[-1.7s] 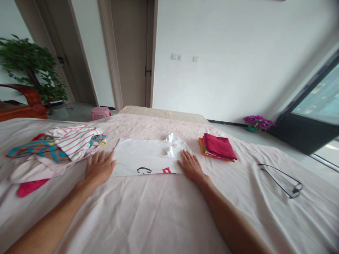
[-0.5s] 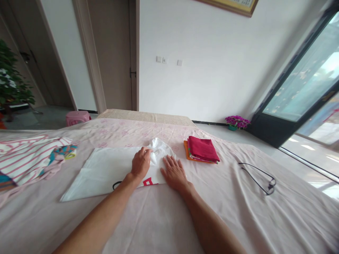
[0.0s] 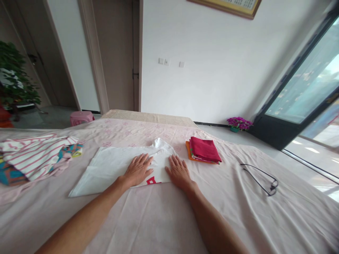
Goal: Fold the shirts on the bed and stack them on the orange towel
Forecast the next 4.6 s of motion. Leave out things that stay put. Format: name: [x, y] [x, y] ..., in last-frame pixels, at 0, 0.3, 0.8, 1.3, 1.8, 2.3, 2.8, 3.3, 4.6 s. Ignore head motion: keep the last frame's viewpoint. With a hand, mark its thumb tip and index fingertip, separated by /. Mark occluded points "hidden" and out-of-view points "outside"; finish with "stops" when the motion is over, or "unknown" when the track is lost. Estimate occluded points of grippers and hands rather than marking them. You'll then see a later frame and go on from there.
white printed shirt: [124, 165] [124, 165] [124, 165] [126, 161] [125, 159] [123, 170] [122, 176] [135, 176] [132, 173]
left hand: [152, 170]/[152, 158] [139, 171]/[141, 160] [101, 157]/[100, 151] [105, 149]/[109, 144] [102, 149]/[105, 147] [87, 172]/[94, 170] [84, 173]/[90, 172] [100, 174]/[111, 173] [153, 168]/[157, 158]
right hand: [167, 168]/[170, 158] [169, 167]/[173, 158] [171, 152]/[171, 148] [163, 142]/[158, 135] [162, 139]/[161, 139] [174, 164]/[168, 164] [175, 172]/[170, 171] [186, 169]/[179, 167] [179, 156]/[177, 149]

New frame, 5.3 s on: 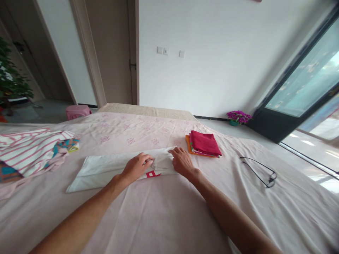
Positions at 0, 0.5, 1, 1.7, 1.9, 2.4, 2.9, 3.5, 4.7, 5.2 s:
white printed shirt: [123, 168] [131, 166] [136, 165] [130, 167] [130, 167] [130, 167] [130, 167] [130, 167] hidden [144, 167]
left hand: [151, 162]/[154, 161] [126, 158]/[130, 155] [133, 160]/[138, 154] [119, 160]/[123, 151] [106, 156]/[108, 148] [121, 162]/[123, 152] [97, 158]/[97, 150] [89, 163]/[87, 160] unknown
right hand: [174, 159]/[168, 154] [172, 168]/[158, 162] [170, 168]/[155, 166] [161, 162]/[158, 152] [162, 163]/[158, 153] [150, 169]/[148, 155] [158, 171]/[155, 157] [169, 156]/[169, 147] [151, 172]/[151, 158] [152, 171]/[151, 159]

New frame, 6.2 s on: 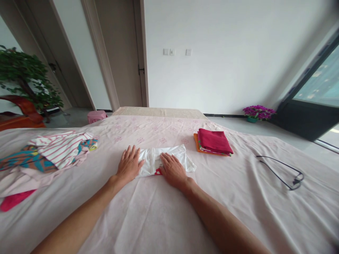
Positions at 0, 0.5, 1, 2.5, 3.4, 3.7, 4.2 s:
left hand: [143, 159]/[140, 149] [156, 159]/[153, 150] [151, 160]/[153, 157] [159, 164]/[159, 153] [143, 161]/[141, 160] [134, 162]/[135, 158] [141, 153]/[140, 148]

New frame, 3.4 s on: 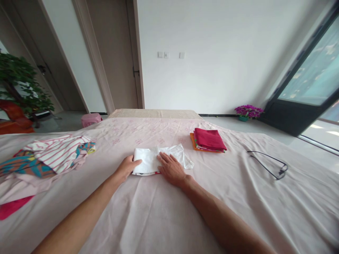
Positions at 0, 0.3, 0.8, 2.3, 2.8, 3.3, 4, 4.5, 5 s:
white printed shirt: [158, 160] [152, 161] [154, 157] [171, 159] [170, 159] stops
left hand: [144, 161]/[142, 160] [136, 161]/[135, 159] [142, 153]/[140, 148] [173, 163]/[170, 152] [171, 167]/[170, 155] [173, 173]/[173, 166] [172, 172]/[172, 170] [171, 170]/[172, 170] [171, 177]/[175, 174]
right hand: [160, 167]/[158, 156] [155, 175]/[153, 162] [152, 163]/[148, 163] [181, 159]/[178, 152] [181, 157]/[179, 151] [183, 161]/[178, 154] [183, 168]/[178, 168] [181, 170]/[179, 169] [189, 170]/[182, 171]

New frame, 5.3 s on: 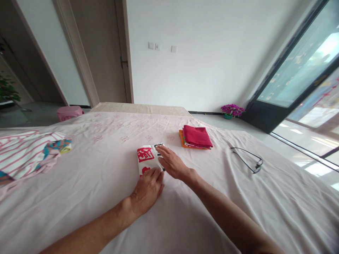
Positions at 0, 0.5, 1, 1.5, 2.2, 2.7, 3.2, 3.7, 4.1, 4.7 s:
white printed shirt: [154, 158] [154, 158] [154, 158] [154, 158] [153, 160] [153, 159] [186, 125] [198, 129] [198, 130] [199, 135]
left hand: [162, 183]/[164, 174] [155, 164]/[158, 160] [144, 166]/[144, 153] [128, 164]/[129, 155] [129, 165]/[132, 159] [130, 165]/[133, 158] stops
right hand: [161, 159]/[155, 151] [158, 165]/[156, 153] [161, 163]/[160, 152] [163, 158]/[168, 151] [158, 159]/[160, 158] [158, 158]/[157, 155] [188, 124]/[188, 122] [202, 131]/[202, 128] [202, 131]/[201, 129] [210, 127]/[211, 126]

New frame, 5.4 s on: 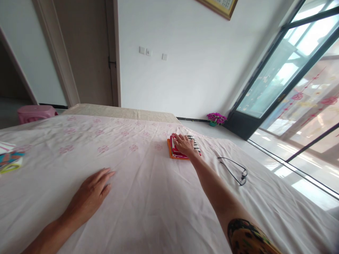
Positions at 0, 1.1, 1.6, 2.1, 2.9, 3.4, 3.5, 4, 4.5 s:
red and white striped shirt: [6, 147] [6, 147] [6, 147] [8, 152] [101, 187] [97, 195] stops
left hand: [109, 183]/[114, 173] [70, 172]/[78, 159] unknown
right hand: [174, 140]/[175, 135] [151, 164]/[150, 154] [146, 173]/[145, 165] [148, 172]/[146, 166] [149, 173]/[147, 168] [149, 174]/[146, 168] [149, 174]/[146, 168] [149, 174]/[145, 170] [149, 174]/[144, 170]

